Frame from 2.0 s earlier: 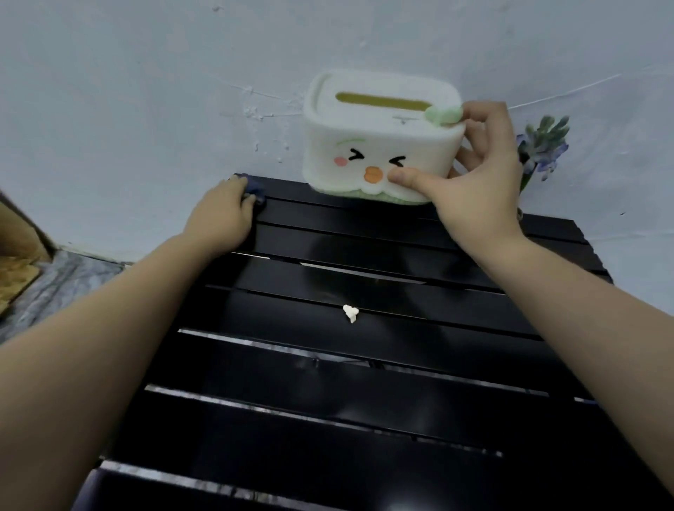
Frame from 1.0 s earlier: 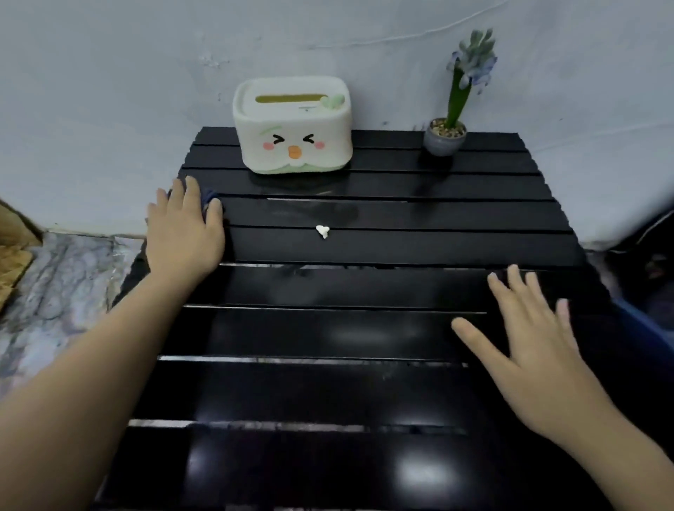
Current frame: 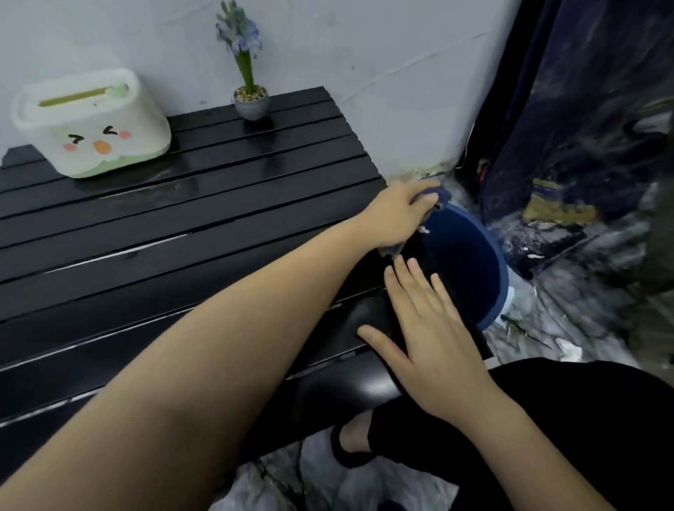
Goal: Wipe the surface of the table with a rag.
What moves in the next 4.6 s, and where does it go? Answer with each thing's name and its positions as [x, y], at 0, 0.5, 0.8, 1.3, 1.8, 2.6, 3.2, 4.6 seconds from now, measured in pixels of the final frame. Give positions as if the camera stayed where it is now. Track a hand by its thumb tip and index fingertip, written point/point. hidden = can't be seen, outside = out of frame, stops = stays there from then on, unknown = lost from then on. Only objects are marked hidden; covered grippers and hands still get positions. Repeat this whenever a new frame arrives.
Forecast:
dark blue rag: [432, 198] [243, 306] [321, 293] [393, 232] [303, 329] [365, 338] [438, 268] [13, 316]
left hand: [427, 197]/[436, 192] [249, 287]/[266, 247] [342, 290]/[332, 234] [410, 218]/[401, 225] [348, 360]/[344, 285] [411, 359]/[439, 311] [472, 273]/[451, 280] outside
right hand: [364, 323]/[387, 262] [406, 322]/[446, 263] [405, 322]/[452, 271] [411, 331]/[457, 269] [409, 395]/[461, 286] [414, 397]/[447, 299] [413, 394]/[453, 288] [165, 372]/[193, 298]

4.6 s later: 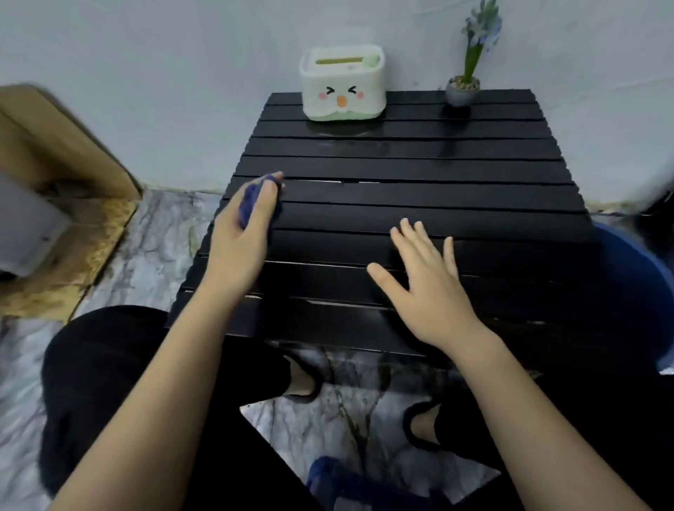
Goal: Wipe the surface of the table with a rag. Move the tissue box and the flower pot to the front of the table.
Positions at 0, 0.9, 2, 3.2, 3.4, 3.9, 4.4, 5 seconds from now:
white tissue box with cartoon face: [343, 84] [343, 84] [343, 84] [348, 85] [349, 96] [348, 139] [346, 136] [344, 134]
dark blue rag: [256, 201] [294, 279] [248, 298] [265, 324] stops
left hand: [270, 183]/[286, 177] [265, 255]/[271, 244] [323, 292]/[312, 255] [327, 118]/[303, 53] [327, 137]/[300, 65] [326, 180]/[295, 106] [323, 175]/[287, 105] [375, 115]/[377, 94]
right hand: [373, 262]/[393, 225] [339, 275]/[353, 237] [337, 273]/[352, 236] [357, 111]/[379, 52] [360, 128]/[388, 64] [360, 171]/[390, 105] [361, 170]/[390, 103] [469, 127]/[471, 107]

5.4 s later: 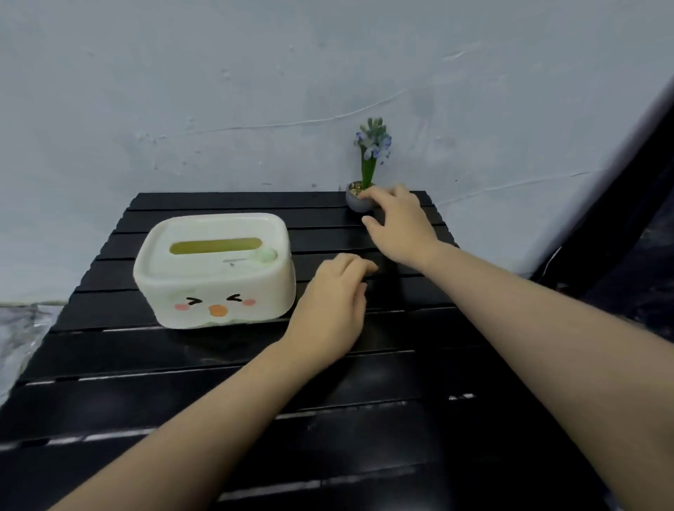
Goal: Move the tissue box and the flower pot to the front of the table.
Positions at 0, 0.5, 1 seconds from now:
small gray pot with purple flower: [362, 191] [359, 193] [327, 260]
left hand: [361, 287]/[373, 267] [379, 305]/[372, 266] [354, 384]/[350, 340]
right hand: [365, 217]/[360, 200] [356, 213]/[347, 189] [323, 288]/[309, 250]

